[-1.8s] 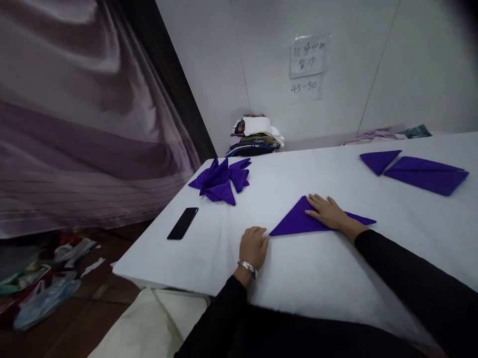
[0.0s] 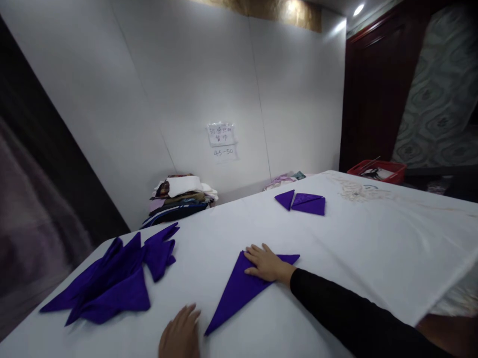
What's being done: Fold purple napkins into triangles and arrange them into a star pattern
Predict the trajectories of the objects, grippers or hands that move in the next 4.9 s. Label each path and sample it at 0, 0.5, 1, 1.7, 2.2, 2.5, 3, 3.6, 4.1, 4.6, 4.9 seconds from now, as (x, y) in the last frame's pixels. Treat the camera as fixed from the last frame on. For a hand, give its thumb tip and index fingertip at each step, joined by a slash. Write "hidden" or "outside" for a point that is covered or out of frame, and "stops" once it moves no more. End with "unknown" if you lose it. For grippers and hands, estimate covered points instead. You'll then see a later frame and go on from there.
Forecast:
purple cloth napkin: (247, 278) (254, 279) (255, 278) (252, 276) (254, 274) (256, 274) (254, 281) (259, 279) stops
left hand: (203, 320)/(210, 306) (262, 297)/(246, 274) (261, 291)/(245, 268) (263, 287)/(250, 265) (264, 285)/(249, 266) (265, 286)/(250, 266) (267, 287)/(252, 262) (225, 338)/(211, 311) (216, 339)/(215, 333) (213, 341)/(217, 337) (206, 344)/(216, 335)
right hand: (247, 271)/(244, 253) (248, 272)/(245, 254) (250, 272)/(245, 255) (248, 277)/(244, 257) (278, 253)/(274, 239) (277, 252)/(273, 237) (242, 277)/(237, 259) (244, 281)/(238, 262) (245, 280)/(237, 262) unknown

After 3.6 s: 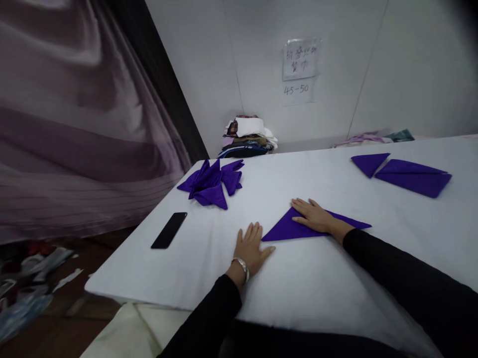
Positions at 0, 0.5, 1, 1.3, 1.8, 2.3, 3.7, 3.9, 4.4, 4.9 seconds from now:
purple cloth napkin: (308, 224) (308, 225) (309, 225) (308, 225) (309, 223) (307, 224) (311, 220) (309, 220) (308, 219) (315, 233)
left hand: (273, 246)/(263, 227) (266, 243)/(265, 240) (264, 243)/(266, 243) (259, 243)/(265, 241) (253, 244)/(264, 238) (315, 238)/(300, 214) (284, 239)/(294, 220) (277, 240)/(285, 236) (304, 264)/(309, 255) (300, 235)/(304, 233)

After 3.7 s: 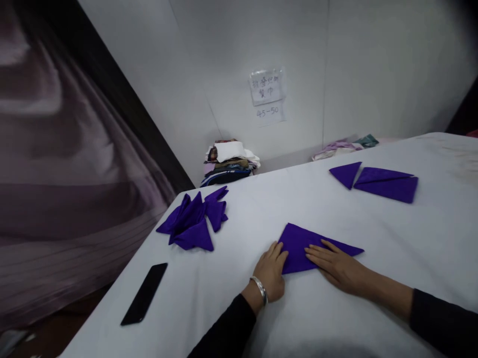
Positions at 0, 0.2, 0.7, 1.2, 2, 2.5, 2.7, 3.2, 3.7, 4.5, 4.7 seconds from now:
purple cloth napkin: (305, 251) (304, 251) (302, 253) (311, 270) (308, 249) (309, 249) (309, 250) (308, 251) (314, 281) (320, 258) (320, 261)
left hand: (281, 280)/(288, 253) (274, 283)/(281, 276) (307, 313)/(311, 299) (296, 275)/(300, 271) (286, 257)/(283, 241) (287, 255)/(287, 247) (287, 255)/(289, 248) (290, 270)/(293, 260) (276, 275)/(277, 263) (293, 264)/(291, 260) (297, 268)/(294, 264)
right hand: (322, 270)/(305, 258) (322, 262)/(306, 255) (314, 307)/(301, 300) (334, 320)/(318, 320) (313, 228)/(312, 221) (315, 224)/(311, 216) (317, 223)/(312, 218) (327, 252)/(321, 247) (314, 236)/(305, 226) (349, 240)/(345, 236) (321, 239)/(314, 231)

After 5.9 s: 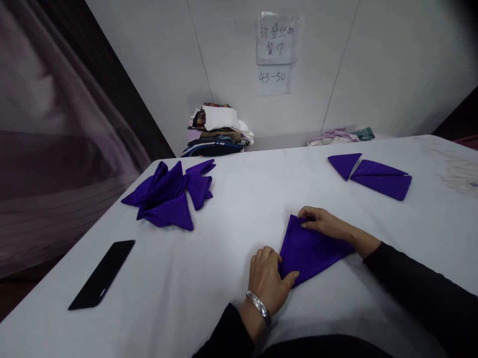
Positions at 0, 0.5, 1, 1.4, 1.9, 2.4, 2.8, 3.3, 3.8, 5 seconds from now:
left hand: (294, 274)/(284, 265) (294, 275)/(284, 269) (281, 267)/(279, 275) (277, 266)/(275, 271) (279, 268)/(281, 268) (283, 270)/(286, 274) (285, 273)/(290, 267) (283, 271)/(287, 268) (284, 272)/(287, 269) (287, 275)/(290, 268)
right hand: (302, 226)/(299, 222) (304, 222)/(298, 213) (295, 221)/(289, 214) (293, 221)/(286, 213) (295, 222)/(287, 213) (297, 231)/(281, 230) (298, 232)/(290, 236) (294, 232)/(289, 233) (291, 229)/(287, 229) (297, 232)/(287, 225)

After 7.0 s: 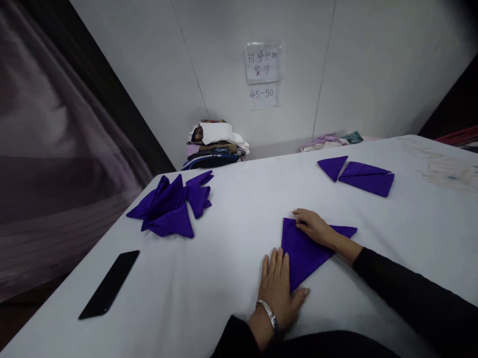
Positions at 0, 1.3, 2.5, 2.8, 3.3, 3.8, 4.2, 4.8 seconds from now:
purple cloth napkin: (304, 249) (303, 247) (302, 243) (303, 241) (302, 245) (305, 241) (313, 237) (317, 236)
left hand: (309, 291)/(288, 254) (309, 291)/(290, 256) (302, 255)/(293, 234) (304, 253)/(291, 230) (306, 251)/(294, 232) (278, 235)/(293, 231) (272, 243)/(290, 236) (285, 241)/(289, 239)
right hand: (298, 224)/(297, 227) (293, 221)/(291, 222) (289, 220)/(289, 221) (290, 219)/(289, 219) (341, 215)/(336, 207) (299, 271)/(282, 265) (315, 260)/(305, 257) (329, 235)/(325, 228)

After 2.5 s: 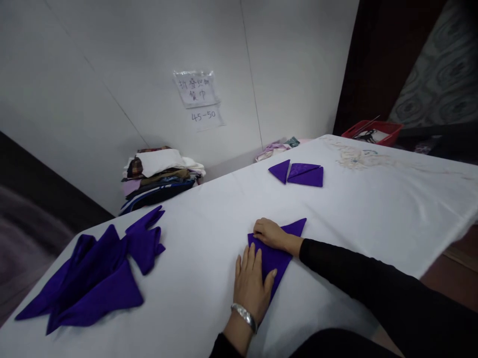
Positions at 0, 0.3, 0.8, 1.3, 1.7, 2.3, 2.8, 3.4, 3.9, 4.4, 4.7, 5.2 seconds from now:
purple cloth napkin: (270, 257) (271, 253) (271, 257) (272, 253) (276, 247) (280, 245) (278, 245) stops
left hand: (271, 271)/(260, 250) (274, 265)/(259, 246) (274, 263)/(261, 247) (246, 257)/(261, 247) (242, 269)/(258, 254) (254, 261)/(257, 257) (255, 262)/(258, 259) (258, 263)/(256, 267) (256, 256)/(254, 268) (253, 255)/(255, 263) (253, 256)/(252, 265) (251, 257)/(251, 260)
right hand: (254, 236)/(255, 237) (255, 235)/(254, 236) (296, 215)/(291, 209) (272, 289)/(255, 291) (282, 271)/(273, 272) (287, 241)/(284, 234) (283, 225)/(283, 221) (283, 222)/(281, 214) (280, 220)/(276, 211) (282, 219)/(275, 210) (282, 219)/(275, 210) (281, 216)/(278, 215)

